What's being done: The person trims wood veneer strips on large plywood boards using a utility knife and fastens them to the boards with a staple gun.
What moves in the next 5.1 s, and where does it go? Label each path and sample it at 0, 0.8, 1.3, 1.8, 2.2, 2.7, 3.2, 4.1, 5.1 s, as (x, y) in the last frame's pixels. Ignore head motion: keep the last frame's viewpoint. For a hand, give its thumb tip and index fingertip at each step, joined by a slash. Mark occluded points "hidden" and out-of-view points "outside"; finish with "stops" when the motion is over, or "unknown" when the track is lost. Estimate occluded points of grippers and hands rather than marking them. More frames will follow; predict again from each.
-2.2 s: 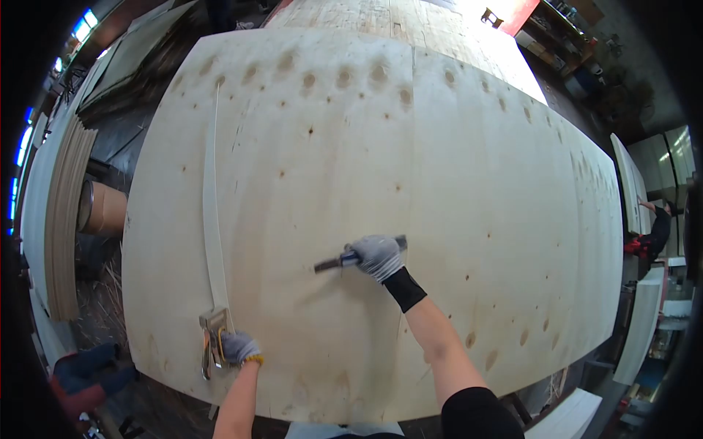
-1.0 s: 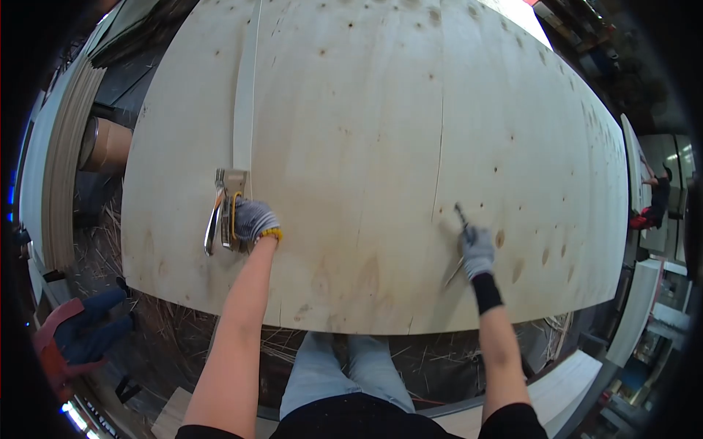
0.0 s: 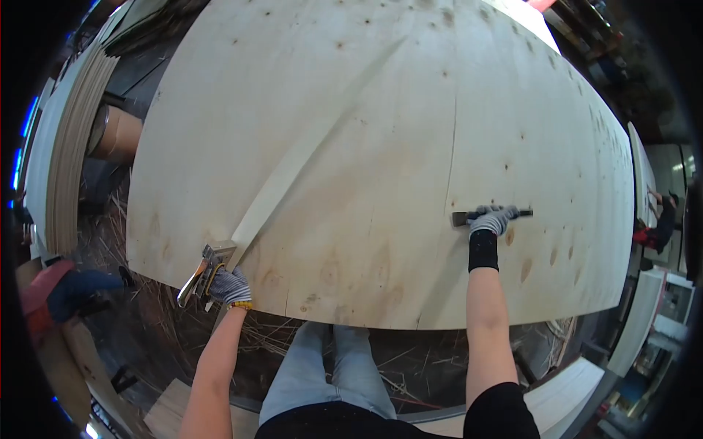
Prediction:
metal staple gun: (211, 272) (167, 304) (100, 292) (69, 177) (106, 53) outside outside hidden outside
dark utility knife: (491, 215) (273, 304) (191, 294) (187, 252) (156, 112) (181, 45) outside outside outside
long tapered veneer strip: (302, 154) (192, 269) (110, 196) (91, 115) (149, 1) outside outside hidden hidden
left hand: (233, 266)/(213, 257) (176, 317)/(176, 314) (109, 291)/(110, 292) (78, 177)/(79, 182) (112, 58)/(112, 61) outside outside unknown
right hand: (514, 206)/(497, 211) (264, 303)/(272, 312) (195, 274)/(188, 287) (182, 246)/(184, 257) (151, 108)/(152, 124) (181, 39)/(177, 51) outside outside outside

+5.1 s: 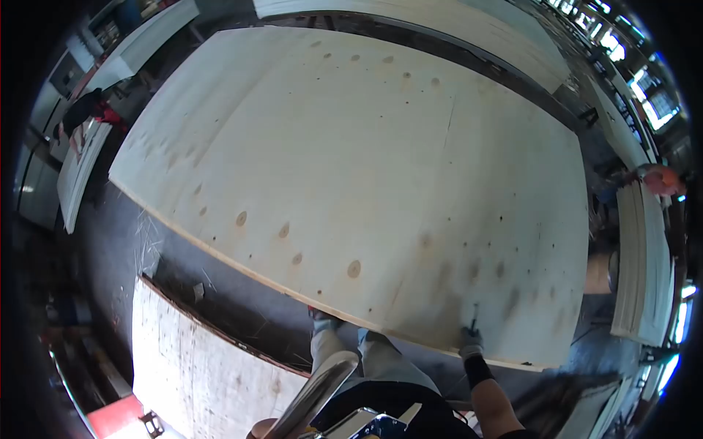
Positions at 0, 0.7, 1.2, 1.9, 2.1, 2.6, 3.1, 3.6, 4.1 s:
metal staple gun: (351, 417) (289, 218) (303, 203) (310, 196) (313, 187) (319, 192) stops
dark utility knife: (473, 326) (419, 273) (443, 197) (413, 274) (383, 235) (453, 171) (470, 209) (476, 180) (457, 238)
long tapered veneer strip: hidden hidden (283, 99) (333, 150) (336, 145) (341, 149) stops
left hand: (274, 381)/(285, 393) (285, 165)/(284, 185) (337, 146)/(336, 156) (337, 208)/(317, 201) (340, 201)/(320, 195) (413, 227)/(409, 209) (424, 208)/(426, 209) (340, 210)/(340, 212) (327, 205)/(310, 179)
right hand: (464, 326)/(465, 329) (409, 277)/(414, 285) (436, 199)/(439, 208) (403, 278)/(412, 285) (383, 233)/(387, 233) (440, 169)/(437, 177) (487, 190)/(480, 198) (498, 174)/(488, 176) (485, 231)/(472, 236)

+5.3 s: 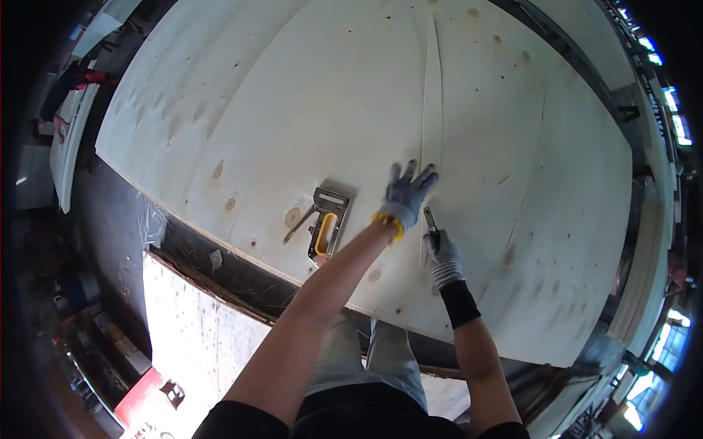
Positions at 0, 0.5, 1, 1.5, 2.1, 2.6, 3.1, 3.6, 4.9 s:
metal staple gun: (326, 223) (326, 223) (326, 223) (345, 233) (480, 310) (472, 320) (459, 321) (268, 274) (125, 182)
dark utility knife: (434, 233) (428, 278) (414, 269) (470, 346) (458, 340) (459, 343) (457, 354) (464, 349) (180, 207)
long tapered veneer strip: (432, 132) (431, 128) (426, 137) (440, 144) (440, 144) (440, 144) (440, 144) (440, 144) (201, 109)
left hand: (416, 200)/(429, 176) (425, 213)/(428, 182) (413, 216)/(422, 181) (355, 231)/(342, 226) (470, 318)/(470, 307) (464, 328)/(464, 319) (445, 331)/(452, 320) (263, 276)/(262, 271) (138, 189)/(132, 187)
right hand: (428, 236)/(435, 237) (422, 281)/(432, 286) (414, 272)/(419, 276) (461, 341)/(460, 343) (451, 335)/(452, 339) (454, 340)/(456, 339) (460, 349)/(454, 351) (463, 343)/(457, 345) (174, 216)/(181, 216)

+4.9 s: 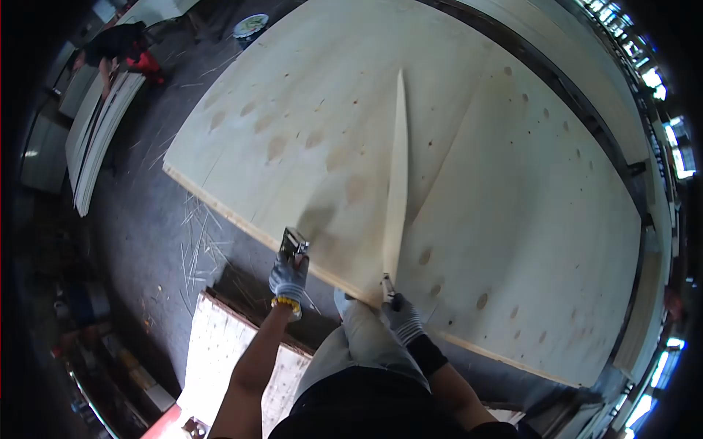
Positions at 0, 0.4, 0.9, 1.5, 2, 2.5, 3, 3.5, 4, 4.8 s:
metal staple gun: (292, 250) (289, 187) (305, 172) (305, 172) (305, 172) (305, 172) (305, 172) (291, 174) (157, 220) (120, 146)
dark utility knife: (391, 294) (368, 246) (426, 194) (455, 145) (414, 229) (492, 148) (449, 234) (399, 236) (279, 212) (237, 142)
long tapered veneer strip: (398, 181) (382, 160) (384, 155) (384, 155) (384, 155) (384, 155) (384, 155) (384, 155) (357, 142) (304, 105)
left hand: (306, 260)/(289, 254) (303, 201)/(285, 187) (358, 161)/(354, 148) (445, 136)/(459, 124) (414, 210)/(425, 206) (446, 140)/(452, 131) (443, 117)/(445, 119) (290, 190)/(282, 182) (174, 228)/(170, 225) (128, 151)/(127, 157)
right hand: (385, 304)/(389, 302) (364, 252)/(373, 247) (421, 193)/(436, 191) (449, 146)/(449, 156) (404, 234)/(410, 239) (511, 149)/(498, 145) (466, 227)/(450, 232) (391, 237)/(397, 247) (265, 218)/(278, 226) (238, 140)/(235, 144)

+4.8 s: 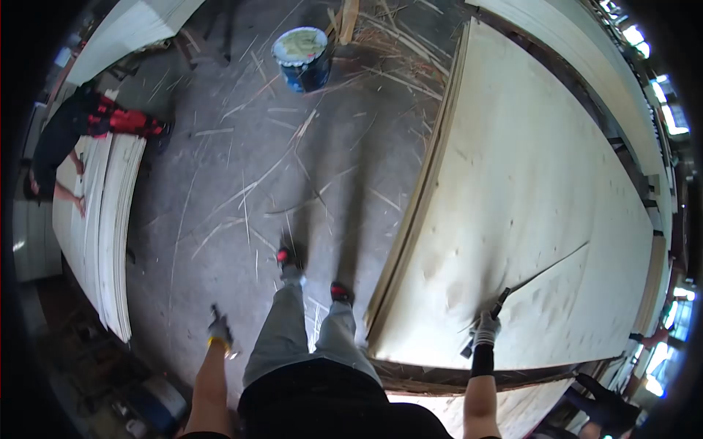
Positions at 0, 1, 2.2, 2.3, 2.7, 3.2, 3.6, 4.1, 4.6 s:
metal staple gun: (221, 327) outside outside outside outside outside stops
dark utility knife: (490, 316) outside (568, 1) (573, 2) outside outside outside (563, 3) outside
long tapered veneer strip: (544, 274) (534, 23) outside outside outside stops
left hand: (219, 311)/(226, 322) outside outside outside outside outside stops
right hand: (485, 311)/(484, 316) outside (567, 0)/(566, 1) (573, 1)/(571, 2) outside outside outside (563, 2)/(565, 6) outside

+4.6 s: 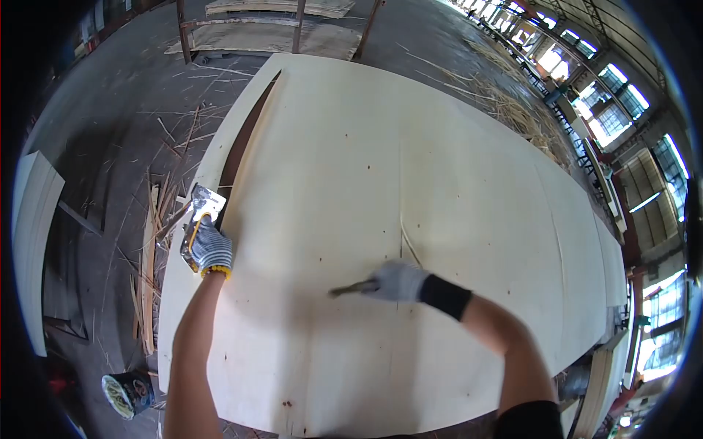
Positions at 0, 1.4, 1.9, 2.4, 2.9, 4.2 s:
metal staple gun: (201, 222) (422, 293) (433, 289) (512, 275) (514, 275) (526, 277)
dark utility knife: (365, 286) (514, 412) (572, 371) (553, 278) (556, 255) (572, 318)
long tapered veneer strip: (238, 148) (476, 240) (478, 227) (535, 230) (530, 229) (547, 252)
thin veneer offcut: (412, 246) (512, 365) hidden hidden hidden hidden
left hand: (219, 229)/(207, 219) (435, 300)/(422, 293) (442, 293)/(431, 291) (514, 279)/(512, 275) (516, 280)/(513, 277) (528, 281)/(529, 272)
right hand: (365, 293)/(382, 288) (517, 413)/(516, 412) (570, 372)/(566, 376) (552, 281)/(553, 275) (557, 255)/(556, 253) (570, 319)/(569, 318)

